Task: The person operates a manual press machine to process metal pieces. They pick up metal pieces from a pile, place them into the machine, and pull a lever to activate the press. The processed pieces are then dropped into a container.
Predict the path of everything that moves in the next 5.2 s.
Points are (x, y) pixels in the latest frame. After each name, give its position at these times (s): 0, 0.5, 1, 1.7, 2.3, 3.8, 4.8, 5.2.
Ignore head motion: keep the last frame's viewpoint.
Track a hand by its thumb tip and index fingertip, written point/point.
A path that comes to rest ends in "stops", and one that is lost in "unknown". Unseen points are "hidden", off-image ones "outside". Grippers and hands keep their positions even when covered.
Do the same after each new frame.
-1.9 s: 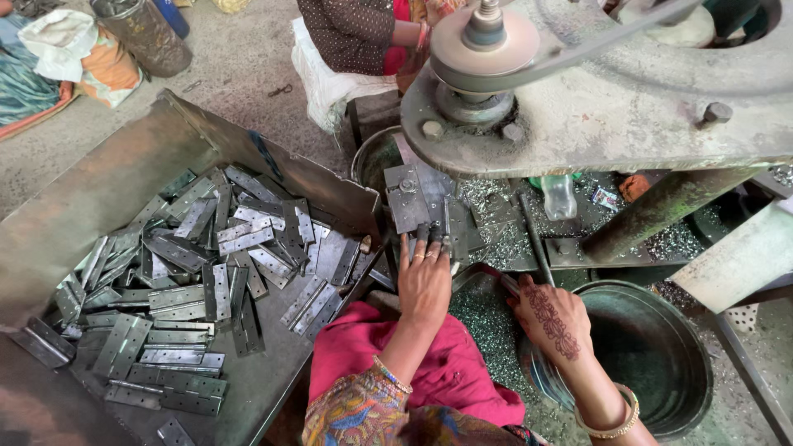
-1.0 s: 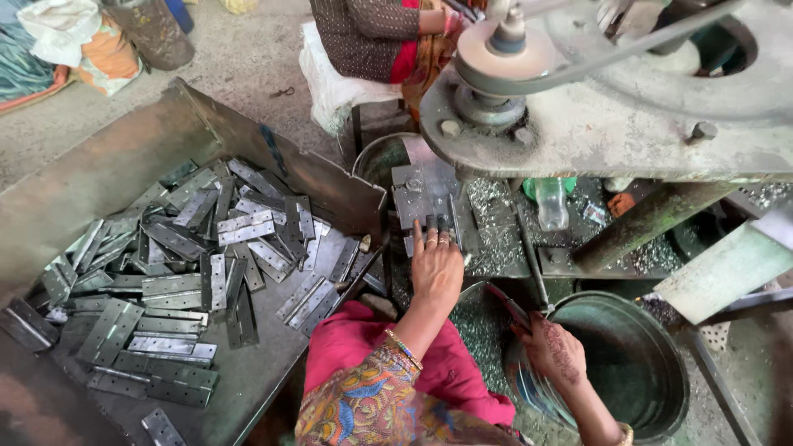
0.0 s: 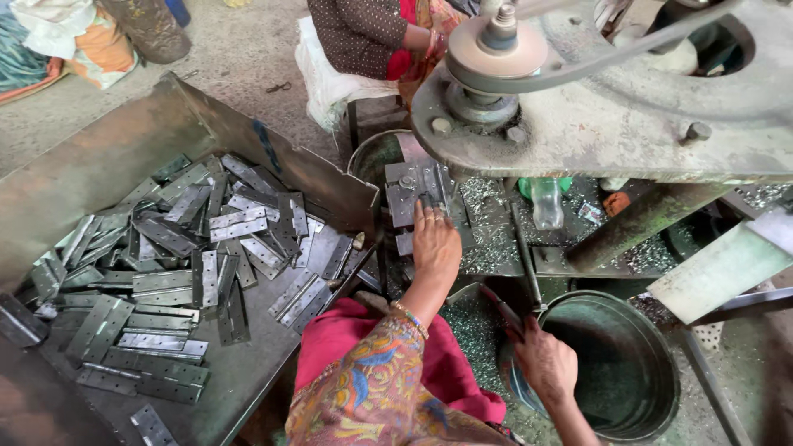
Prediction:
curved metal press lever: (494, 301) (496, 300) (492, 292) (466, 273) (464, 268) (483, 272) (489, 280) (499, 278)
steel hinge: (432, 193) (434, 189) (442, 184) stops
steel hinge: (307, 305) (307, 305) (307, 305) (307, 305) (308, 299) (326, 293) (379, 245) (462, 238)
left hand: (448, 230)/(441, 218) (443, 225)/(434, 215) (443, 221)/(434, 211) (323, 290)/(305, 278) (318, 296)/(304, 279) (319, 310)/(309, 302) (368, 265)/(366, 243) (478, 272)/(476, 245)
right hand: (512, 334)/(527, 325) (511, 325)/(532, 323) (512, 322)/(536, 325) (498, 275)/(518, 273) (499, 268)/(523, 271) (507, 280)/(523, 275) (512, 286)/(525, 283) (510, 297)/(524, 290)

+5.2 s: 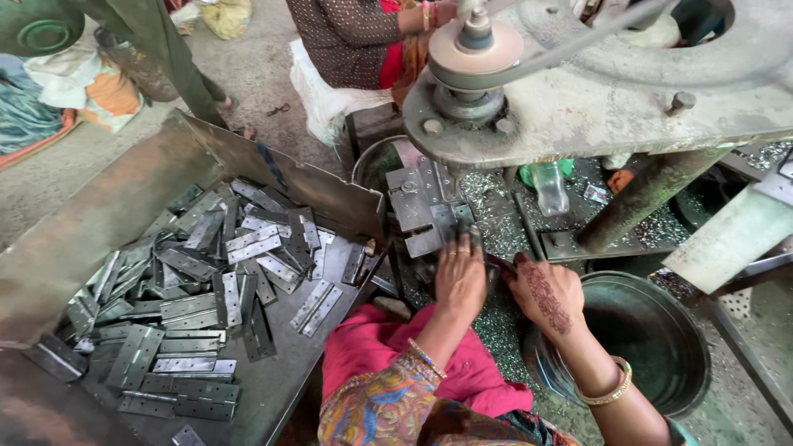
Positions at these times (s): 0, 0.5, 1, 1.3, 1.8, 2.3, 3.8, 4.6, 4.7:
curved metal press lever: (497, 263) (500, 266) (491, 259) (506, 291) (499, 292) (510, 298) (493, 271) (501, 278) (501, 282)
steel hinge: (437, 182) (437, 182) (431, 165) hidden hidden hidden hidden hidden hidden
steel hinge: (455, 228) (451, 213) (444, 206) (441, 206) (431, 198) (425, 187) (442, 217) (436, 209) (447, 216)
left hand: (476, 259)/(470, 234) (464, 245)/(445, 222) (460, 229)/(443, 221) (460, 232)/(439, 218) (447, 220)/(438, 210) (434, 204)/(426, 193) (460, 237)/(443, 232) (453, 233)/(440, 219) (466, 242)/(443, 225)
right hand: (510, 280)/(524, 271) (525, 297)/(537, 292) (513, 275)/(526, 279) (524, 322)/(536, 312) (523, 325)/(532, 308) (531, 328)/(540, 309) (515, 282)/(522, 288) (530, 298)/(536, 307) (523, 303)/(532, 304)

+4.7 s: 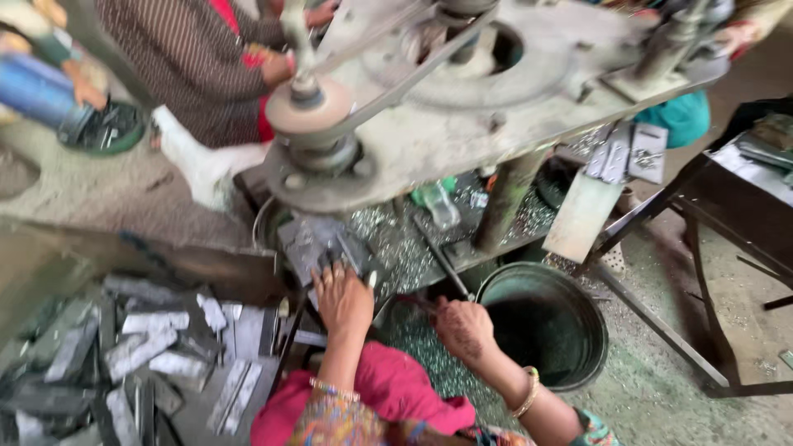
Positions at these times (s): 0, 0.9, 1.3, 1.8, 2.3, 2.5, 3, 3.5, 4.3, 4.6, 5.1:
curved metal press lever: (415, 301) (397, 286) (397, 288) (390, 290) (411, 299) (419, 301) (423, 314) (415, 307) (415, 308) (380, 295) (376, 289)
steel hinge: (346, 255) (350, 251) (347, 251) (332, 245) (338, 241) (341, 241) (340, 242) (329, 232) (320, 224) (328, 224) (328, 224)
left hand: (370, 274)/(346, 264) (356, 275)/(345, 262) (355, 278)/(344, 266) (350, 276)/(341, 268) (352, 266)/(340, 259) (355, 270)/(338, 262) (355, 275)/(343, 270) (346, 257)/(334, 250) (327, 258)/(316, 247) (274, 353)/(254, 343) (262, 346)/(253, 334)
right hand: (438, 315)/(447, 313) (415, 300)/(428, 285) (414, 301)/(428, 289) (411, 312)/(421, 298) (422, 314)/(429, 297) (431, 319)/(442, 305) (433, 327)/(445, 319) (425, 321)/(441, 311) (435, 333)/(445, 316) (406, 287)/(421, 282) (405, 278)/(414, 275)

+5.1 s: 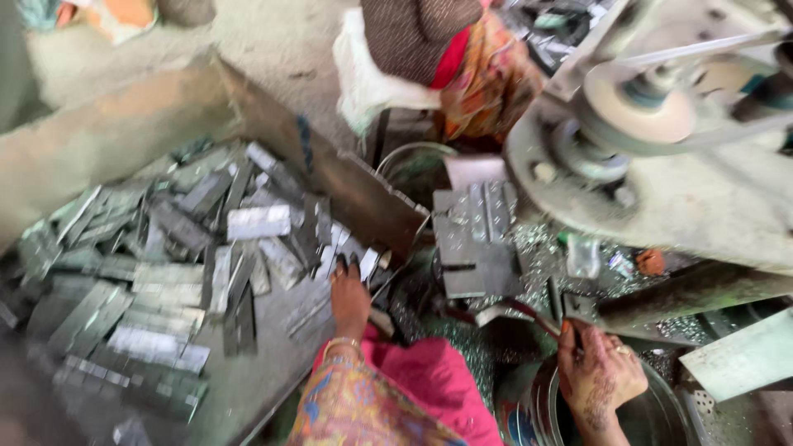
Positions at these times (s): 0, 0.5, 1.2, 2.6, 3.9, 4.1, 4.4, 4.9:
curved metal press lever: (527, 311) (527, 307) (529, 310) (540, 338) (539, 343) (534, 323) (536, 352) (542, 331)
steel hinge: (364, 266) (364, 264) (359, 262) (500, 258) (498, 228) (490, 223) (486, 222) (511, 286)
left hand: (356, 283)/(353, 267) (362, 276)/(362, 267) (357, 285)/(342, 272) (522, 296)/(498, 269) (507, 259)/(496, 243) (499, 244)/(491, 229) (492, 243)/(485, 228) (505, 312)/(511, 301)
right hand: (570, 321)/(580, 324) (575, 319)/(584, 317) (569, 323)/(579, 322) (557, 365)/(569, 363) (556, 378)/(564, 367) (558, 352)/(563, 350) (554, 389)/(561, 381) (566, 349)/(568, 350)

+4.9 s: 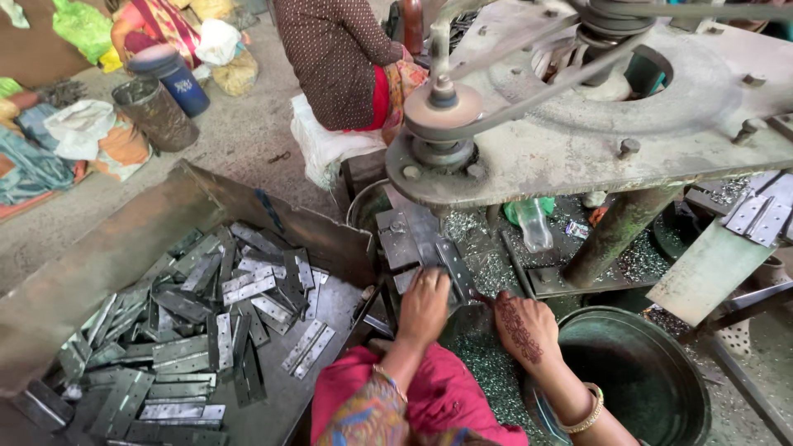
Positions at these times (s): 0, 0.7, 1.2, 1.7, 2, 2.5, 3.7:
curved metal press lever: (483, 300) (474, 299) (469, 297) (471, 296) (479, 300) (488, 317) (475, 306)
steel hinge: (446, 270) (407, 246) (407, 254) (432, 257) (435, 265) (427, 248) (415, 229)
left hand: (441, 291)/(443, 281) (435, 259)/(434, 251) (436, 259)/(430, 257) (458, 278)/(436, 255) (464, 293)/(429, 260) (440, 277)/(422, 255) (427, 260)/(418, 252)
right hand: (505, 308)/(511, 309) (495, 315)/(508, 309) (494, 321)/(504, 311) (496, 325)/(506, 312) (497, 326)/(508, 311) (512, 345)/(519, 334) (498, 335)/(510, 323)

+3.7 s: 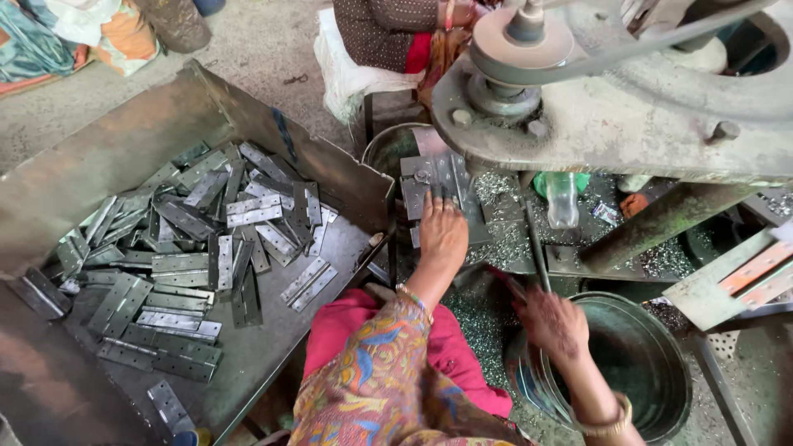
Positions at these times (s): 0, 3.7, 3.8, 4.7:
curved metal press lever: (501, 276) hidden (496, 256) (513, 256)
steel hinge: (454, 183) (468, 169) stops
steel hinge: (309, 284) (280, 323) (281, 316) (480, 216)
left hand: (461, 219)/(452, 208) (292, 314)/(286, 309) (290, 304)/(286, 299) (479, 244)/(473, 226)

